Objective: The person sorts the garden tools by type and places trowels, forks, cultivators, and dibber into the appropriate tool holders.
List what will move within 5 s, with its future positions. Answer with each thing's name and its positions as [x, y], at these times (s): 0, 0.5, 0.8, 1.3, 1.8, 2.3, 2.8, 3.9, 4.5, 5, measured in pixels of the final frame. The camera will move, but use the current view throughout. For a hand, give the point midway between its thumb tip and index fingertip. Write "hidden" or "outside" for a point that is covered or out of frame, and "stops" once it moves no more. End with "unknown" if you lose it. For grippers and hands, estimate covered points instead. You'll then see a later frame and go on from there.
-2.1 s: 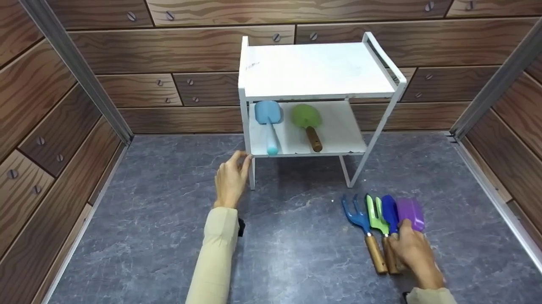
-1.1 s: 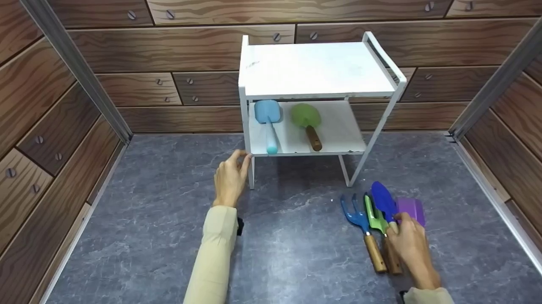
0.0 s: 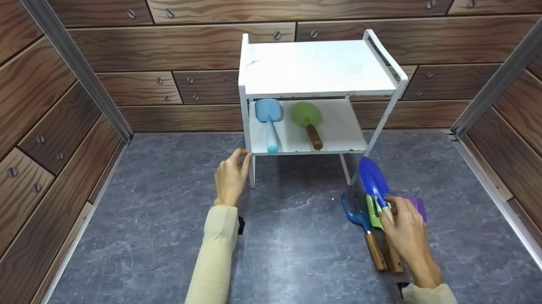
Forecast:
dark blue trowel with pale wooden handle: [378, 192] [374, 186] [372, 184] [368, 175] [360, 166] [357, 157] [352, 151] [345, 130] [344, 126] [344, 125]
right hand: [388, 208] [386, 203] [384, 200] [381, 193] [375, 184] [372, 177] [366, 172] [354, 149] [351, 145] [351, 144]

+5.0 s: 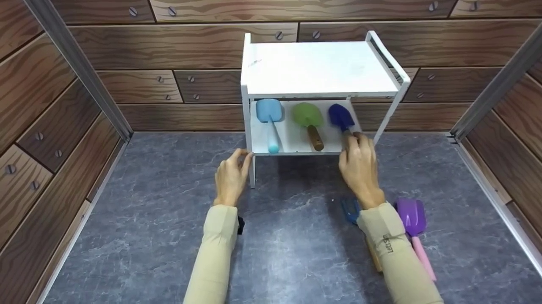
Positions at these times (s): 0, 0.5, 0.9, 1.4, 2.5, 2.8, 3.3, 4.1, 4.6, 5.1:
light green hand fork with wooden handle: [377, 225] [377, 225] [377, 225] [377, 225] [377, 225] [377, 225] [385, 227] [386, 224] [387, 219] [379, 214]
right hand: [352, 146] [366, 161] [381, 194] [387, 209] [391, 228] [393, 234] [393, 242] [395, 238] [396, 231] [388, 227]

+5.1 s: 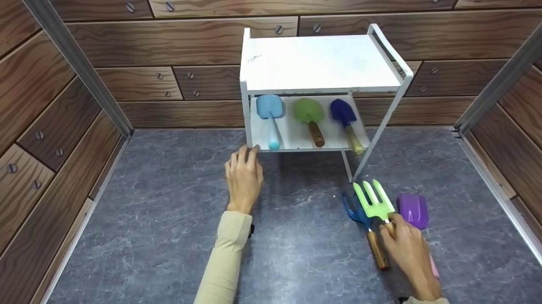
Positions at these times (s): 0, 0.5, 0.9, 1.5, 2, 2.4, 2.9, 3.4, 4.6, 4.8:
light green hand fork with wooden handle: [381, 211] [380, 207] [378, 202] [371, 197] [369, 190] [362, 181] [353, 173] [346, 164] [327, 130] [325, 128]
right hand: [390, 223] [389, 219] [388, 215] [382, 209] [379, 202] [373, 195] [364, 187] [359, 178] [349, 152] [347, 150]

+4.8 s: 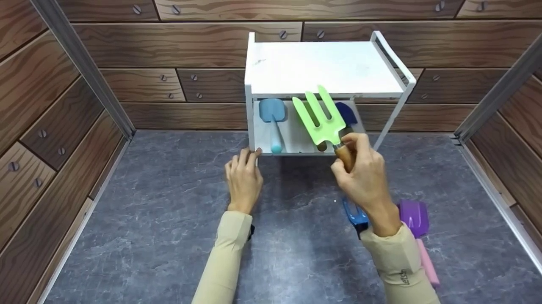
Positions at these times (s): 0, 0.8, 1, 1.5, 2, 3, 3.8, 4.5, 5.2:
light green hand fork with wooden handle: [329, 133] [322, 121] [318, 116] [316, 106] [315, 92] [289, 73] [278, 63] [277, 62] [273, 61]
right hand: [349, 155] [340, 143] [339, 138] [344, 132] [350, 119] [311, 103] [288, 91] stops

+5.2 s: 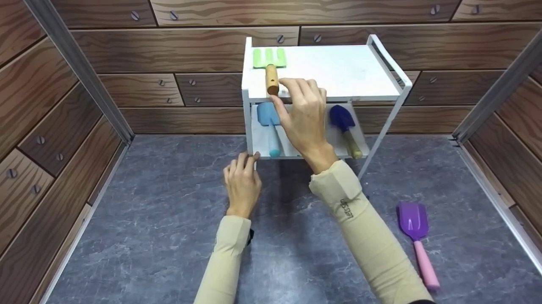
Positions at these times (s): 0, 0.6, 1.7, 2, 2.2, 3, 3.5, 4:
right hand: [283, 95] [311, 108] [350, 136] [354, 142] [358, 145] [372, 168] [375, 176] [375, 187]

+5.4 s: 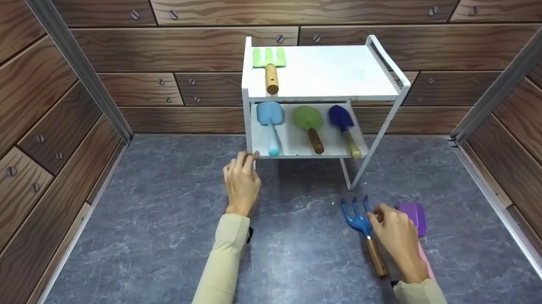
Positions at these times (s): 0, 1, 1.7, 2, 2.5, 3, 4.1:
blue three-prong cultivator with wooden handle: [364, 226] [364, 226] [365, 227] [368, 223] [367, 218] [368, 213] [368, 206]
right hand: [376, 217] [375, 243] [376, 248] [380, 242] [381, 236] [380, 230] [380, 222]

